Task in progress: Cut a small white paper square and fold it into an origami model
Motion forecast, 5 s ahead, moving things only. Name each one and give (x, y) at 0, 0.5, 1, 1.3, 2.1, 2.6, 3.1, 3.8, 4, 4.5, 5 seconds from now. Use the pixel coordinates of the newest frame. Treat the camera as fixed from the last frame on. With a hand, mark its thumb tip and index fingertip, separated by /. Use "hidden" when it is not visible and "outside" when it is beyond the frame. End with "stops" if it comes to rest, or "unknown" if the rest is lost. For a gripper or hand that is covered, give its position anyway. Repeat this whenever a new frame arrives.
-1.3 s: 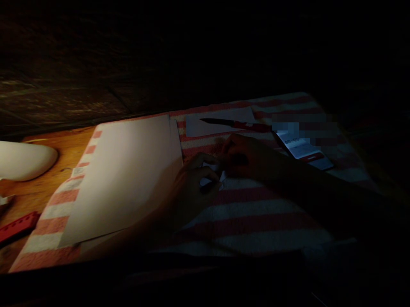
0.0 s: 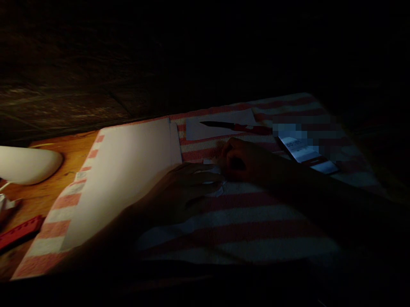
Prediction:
small white folded origami paper: (215, 177) (216, 178) (214, 175) (213, 177) (214, 178) (215, 181) (210, 167) (216, 183) (217, 193) (215, 189) (217, 179)
left hand: (208, 198)/(225, 189) (205, 197)/(221, 194) (204, 198)/(219, 194) (204, 198)/(216, 194) (206, 196)/(218, 192) (206, 191)/(221, 175) (208, 171)/(211, 165) (215, 174)/(211, 179) (216, 181)/(209, 190) (215, 177)/(208, 183) (207, 184)/(211, 176)
right hand: (224, 174)/(228, 173) (225, 173)/(221, 164) (224, 174)/(220, 162) (225, 174)/(220, 162) (222, 169)/(218, 161) (232, 183)/(216, 174) (221, 176)/(216, 161) (212, 183)/(222, 175) (213, 186)/(221, 183) (212, 182)/(229, 180) (224, 176)/(232, 181)

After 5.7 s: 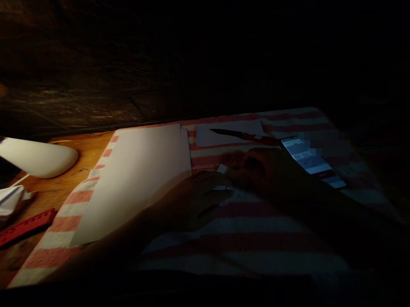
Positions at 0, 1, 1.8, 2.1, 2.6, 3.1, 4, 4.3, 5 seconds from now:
small white folded origami paper: (224, 180) (221, 185) (220, 184) (222, 186) (221, 187) (220, 186) (221, 186) (222, 185) (225, 189)
right hand: (238, 171)/(244, 170) (229, 181)/(244, 180) (231, 178)/(241, 177) (228, 173)/(242, 178) (231, 185)/(236, 185) (234, 188)/(236, 189) (233, 190)/(236, 186) stops

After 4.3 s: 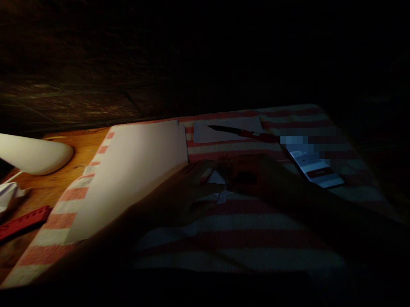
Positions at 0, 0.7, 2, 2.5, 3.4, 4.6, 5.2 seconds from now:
small white folded origami paper: (219, 182) (222, 186) (223, 192) (223, 190) (224, 187) (221, 191) (225, 177)
left hand: (212, 203)/(225, 191) (213, 202)/(227, 190) (212, 207)/(239, 181) (213, 199)/(231, 183) (218, 190)/(232, 179) (220, 190)/(223, 185) (220, 188)/(226, 181)
right hand: (231, 186)/(230, 183) (232, 187)/(231, 184) (244, 195)/(234, 198) (240, 189)/(242, 185) (237, 187)/(234, 181) (235, 192)/(236, 191) (236, 203)/(233, 204)

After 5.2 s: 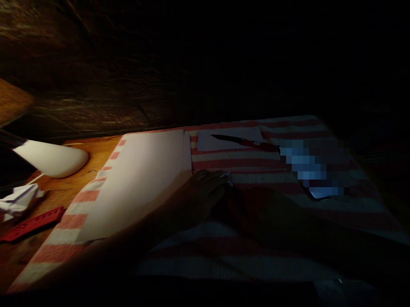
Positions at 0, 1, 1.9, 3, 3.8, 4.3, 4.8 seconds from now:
small white folded origami paper: (226, 183) hidden (216, 192) (231, 188) (234, 196) (235, 197) (231, 197)
left hand: (221, 194)/(228, 188) (219, 197)/(220, 195) (199, 183)/(217, 180) (219, 199)/(221, 195) (214, 207)/(234, 192) (219, 200)/(230, 198) (221, 199)/(231, 192)
right hand: (236, 210)/(234, 210) (237, 204)/(238, 209) (230, 193)/(221, 181) (239, 181)/(233, 173) (250, 188)/(234, 188) (250, 208)/(235, 192) (245, 200)/(236, 197)

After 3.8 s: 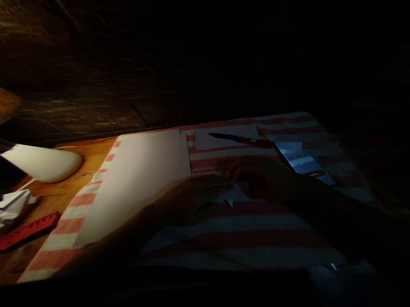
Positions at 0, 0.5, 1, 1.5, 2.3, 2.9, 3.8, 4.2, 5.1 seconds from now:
left hand: (214, 204)/(233, 188) (219, 197)/(230, 195) (221, 196)/(231, 189) (222, 199)/(236, 199) (219, 199)/(228, 200) (213, 205)/(228, 205) (212, 208)/(224, 206) (211, 208)/(227, 201) (212, 208)/(231, 197)
right hand: (249, 184)/(234, 184) (250, 203)/(234, 188) (244, 195)/(236, 193) unknown

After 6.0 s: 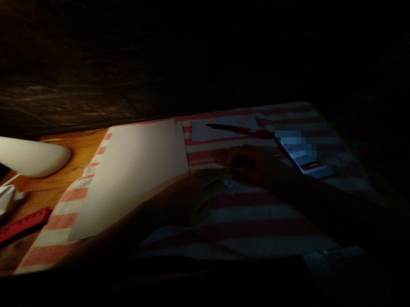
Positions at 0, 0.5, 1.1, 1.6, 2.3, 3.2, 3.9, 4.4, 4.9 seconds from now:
small white folded origami paper: (229, 182) (228, 183) (228, 183) (229, 182) (228, 181) (226, 177) (227, 175) (221, 172) (217, 168)
left hand: (211, 199)/(235, 185) (209, 198)/(228, 193) (209, 198)/(230, 192) (207, 198)/(234, 189) (206, 202)/(221, 202) (206, 175)/(214, 162) (220, 179)/(214, 168) (215, 170)/(209, 151) (222, 174)/(216, 174)
right hand: (236, 169)/(229, 166) (229, 181)/(228, 164) (234, 178)/(228, 166) (233, 175)/(225, 164) (237, 176)/(227, 164) (239, 177)/(229, 161) (231, 167)/(239, 171) (230, 187)/(228, 175) (226, 190)/(226, 175)

